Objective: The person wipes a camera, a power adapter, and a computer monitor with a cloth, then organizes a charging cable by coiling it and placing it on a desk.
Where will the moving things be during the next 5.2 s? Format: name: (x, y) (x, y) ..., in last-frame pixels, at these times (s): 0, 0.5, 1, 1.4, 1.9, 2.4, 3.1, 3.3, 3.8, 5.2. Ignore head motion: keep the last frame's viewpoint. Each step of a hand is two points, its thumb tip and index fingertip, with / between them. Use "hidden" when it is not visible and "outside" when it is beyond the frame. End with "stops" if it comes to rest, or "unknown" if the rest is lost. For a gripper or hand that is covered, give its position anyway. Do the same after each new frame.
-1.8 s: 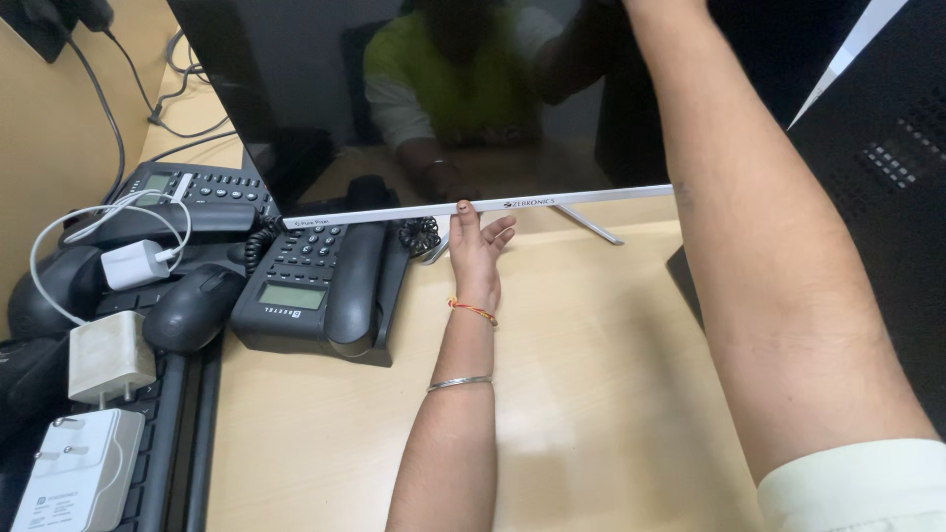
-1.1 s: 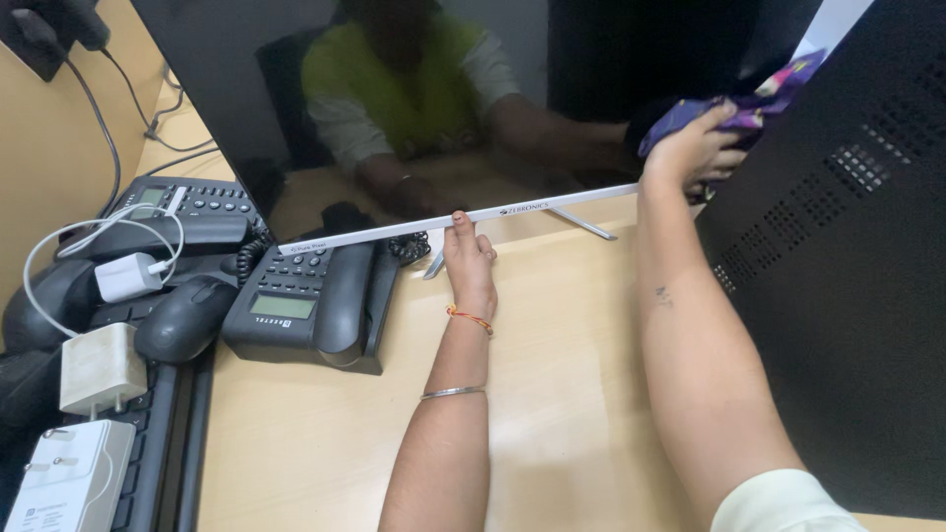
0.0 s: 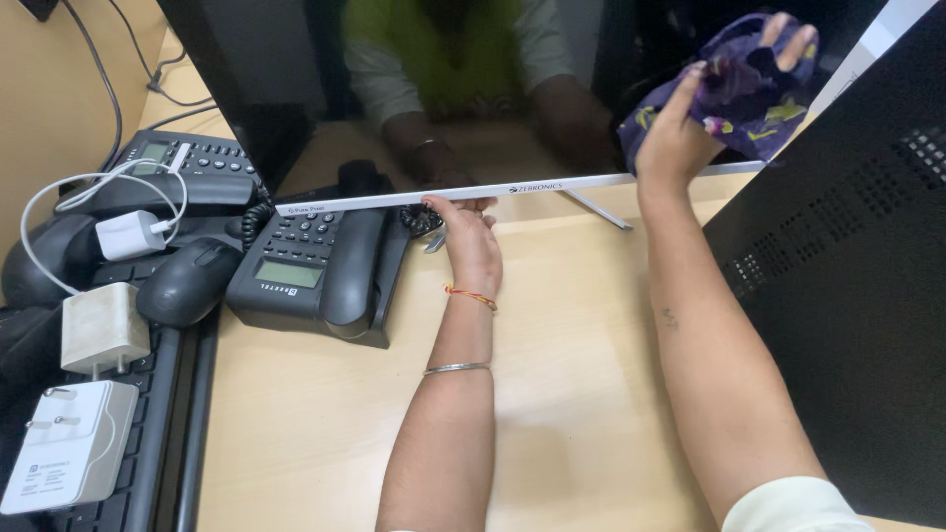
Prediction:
purple floral cloth: (736, 92) (437, 125) (796, 28) (689, 55) (676, 30) (674, 29) (644, 138) (712, 52) hidden (486, 65)
left hand: (426, 197)/(468, 181) (414, 201)/(449, 166) (410, 200)/(466, 163) (408, 200)/(469, 165) (409, 203)/(468, 167) (410, 201)/(465, 165) (412, 202)/(470, 168) (411, 202)/(470, 168) (429, 201)/(479, 176) (425, 204)/(474, 179)
right hand: (688, 78)/(730, 58) (438, 151)/(383, 109) outside (659, 8)/outside (706, 11)/outside (680, 3)/outside (618, 113)/(688, 69) (700, 94)/(774, 77) unknown

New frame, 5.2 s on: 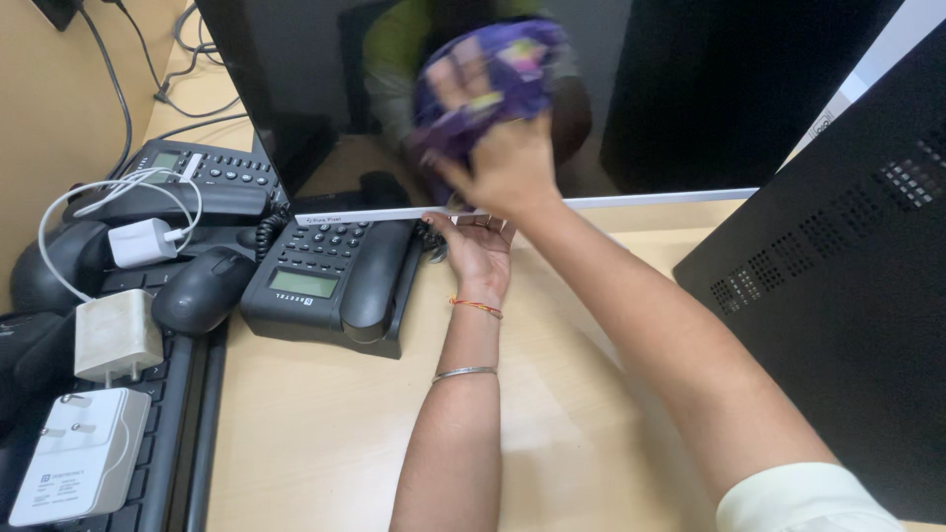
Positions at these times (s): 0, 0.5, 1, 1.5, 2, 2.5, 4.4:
purple floral cloth: (495, 81) (592, 65) (694, 47) (800, 29) (743, 31) (723, 37) (295, 119)
left hand: (430, 214)/(479, 191) (418, 214)/(474, 186) (417, 214)/(468, 183) (417, 215)/(473, 184) (414, 215)/(471, 183) (411, 215)/(469, 186) (419, 211)/(476, 183)

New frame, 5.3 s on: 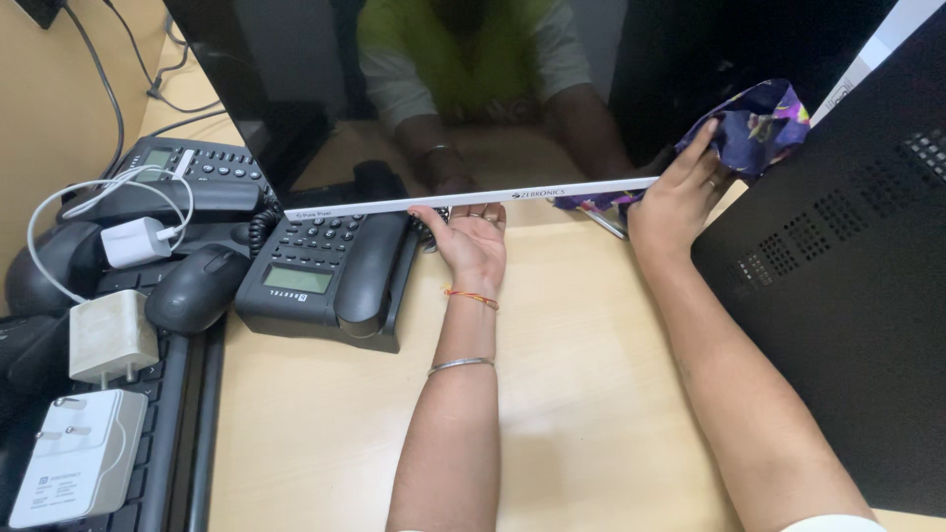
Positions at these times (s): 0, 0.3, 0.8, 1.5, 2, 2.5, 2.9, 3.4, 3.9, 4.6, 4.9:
purple floral cloth: (746, 133) (452, 181) (593, 205) (617, 213) (634, 218) (624, 242) (484, 254) (487, 233) (490, 217) (487, 234) (517, 259)
left hand: (407, 213)/(467, 186) (418, 207)/(463, 180) (457, 192)/(491, 196) (513, 200)/(503, 206) (513, 224)/(478, 208) (489, 277)/(472, 246) (459, 282)/(446, 252) (451, 293)/(449, 253) (455, 281)/(438, 243) (468, 267)/(454, 246) (474, 268)/(453, 246)
right hand: (655, 190)/(719, 131) (480, 250)/(460, 221) (567, 226)/(569, 205) (528, 184)/(538, 177) (622, 251)/(614, 224) (618, 286)/(600, 253) (470, 287)/(460, 258) (503, 218)/(508, 213) (500, 218)/(500, 205) (470, 271)/(467, 257) (499, 281)/(532, 256)

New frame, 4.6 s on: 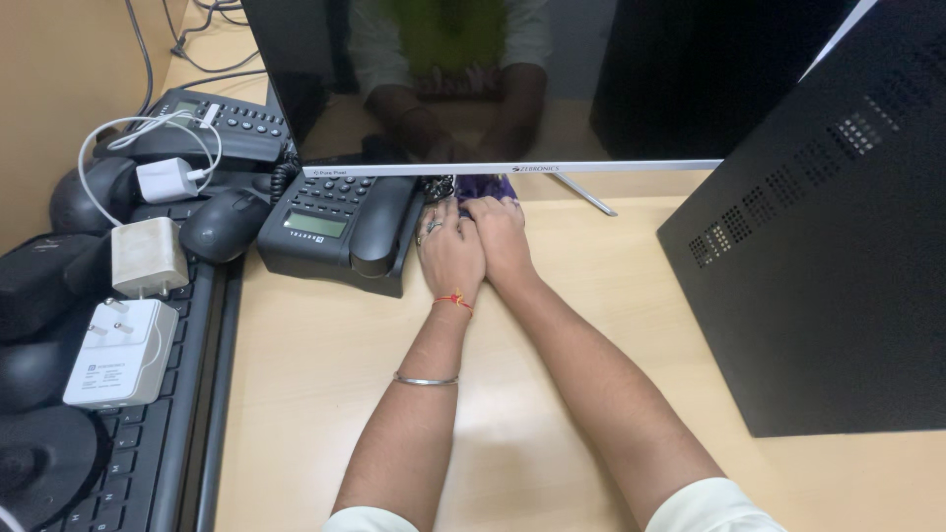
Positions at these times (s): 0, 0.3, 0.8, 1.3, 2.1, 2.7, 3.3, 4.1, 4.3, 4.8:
purple floral cloth: (485, 188) (511, 213) (591, 186) (594, 195) (600, 210) (459, 194) (559, 202) (473, 233) (538, 244) (570, 190)
left hand: (466, 217)/(453, 200) (471, 219)/(452, 199) (482, 227)/(448, 197) (484, 225)/(450, 195) (463, 210)/(451, 198) (458, 200)/(435, 191) (468, 202)/(450, 197) (451, 202)/(450, 195) (465, 206)/(454, 197) (482, 232)/(461, 210)
right hand: (467, 221)/(465, 209) (493, 232)/(525, 213) (586, 204)/(587, 185) (525, 153)/(544, 131) (606, 229)/(601, 207) (455, 212)/(454, 206) (500, 169)/(507, 171) (485, 265)/(464, 260) (554, 233)/(547, 232) (580, 209)/(574, 184)

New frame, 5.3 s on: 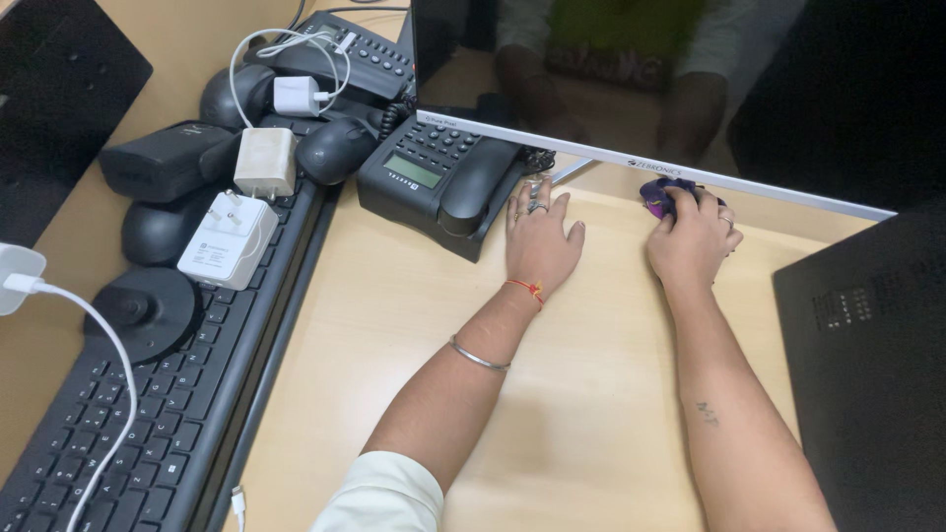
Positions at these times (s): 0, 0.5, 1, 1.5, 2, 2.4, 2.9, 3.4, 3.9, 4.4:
purple floral cloth: (665, 197) (619, 181) (573, 166) (588, 186) (579, 277) (542, 317) (656, 248) (619, 239) (627, 257) (685, 257)
black corded desk telephone: (440, 180) (440, 180) (440, 180) (440, 180) (440, 180) (448, 193) (490, 235) (592, 227) (599, 227) (626, 258)
left hand: (579, 224)/(564, 195) (575, 218)/(561, 190) (569, 196)/(551, 169) (540, 174)/(547, 167) (579, 202)/(580, 200) (455, 145)/(438, 128) (480, 258)/(432, 228) (570, 307)/(564, 293) (562, 298)/(521, 241) (583, 342)/(553, 289)
right hand: (668, 222)/(671, 194) (633, 168)/(644, 173) (585, 187)/(587, 165) (557, 215)/(559, 166) (547, 283)/(548, 260) (555, 303)/(536, 293) (671, 247)/(687, 222) (595, 265)/(598, 229) (581, 284)/(596, 282) (639, 260)/(652, 232)

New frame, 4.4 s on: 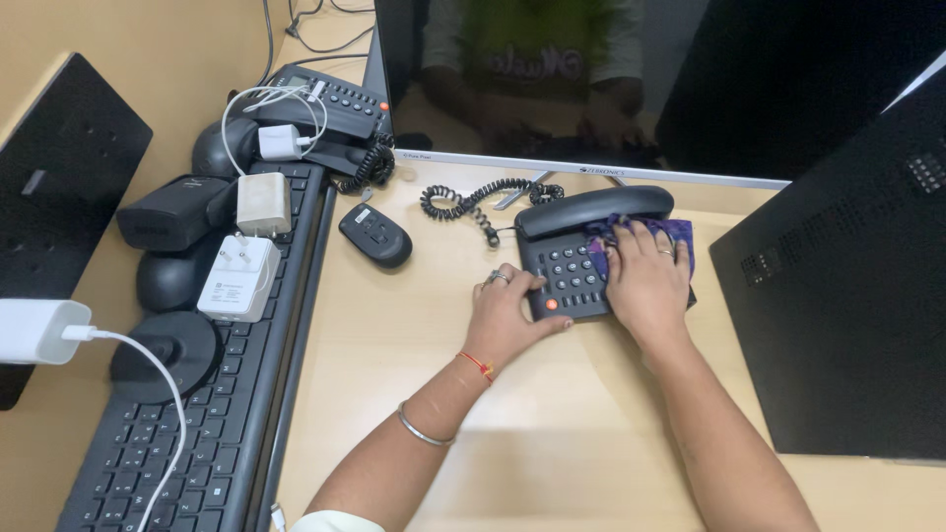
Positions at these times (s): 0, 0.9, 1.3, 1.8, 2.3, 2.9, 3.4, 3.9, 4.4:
purple floral cloth: (643, 244) (681, 273) (703, 304) (439, 261) (405, 221) (425, 225) (440, 213) (446, 240) (419, 252)
black wireless mouse: (375, 236) (375, 236) (375, 239) (406, 251) (433, 262) (408, 235) (403, 232) (393, 216) (315, 285)
left hand: (570, 327)/(536, 286) (535, 281)/(504, 244) (428, 252)/(391, 210) (426, 230)/(459, 222) (402, 231)/(425, 213) (414, 225)/(397, 215) (361, 208)/(394, 193) (414, 214)/(391, 188) (365, 240)/(356, 219)
right hand: (606, 251)/(613, 226) (637, 260)/(634, 255) (602, 272)/(661, 251) (440, 279)/(441, 234) (420, 193)/(393, 190) (429, 241)/(439, 205) (438, 210)/(450, 201) (410, 263)/(434, 267) (416, 276)/(435, 273)

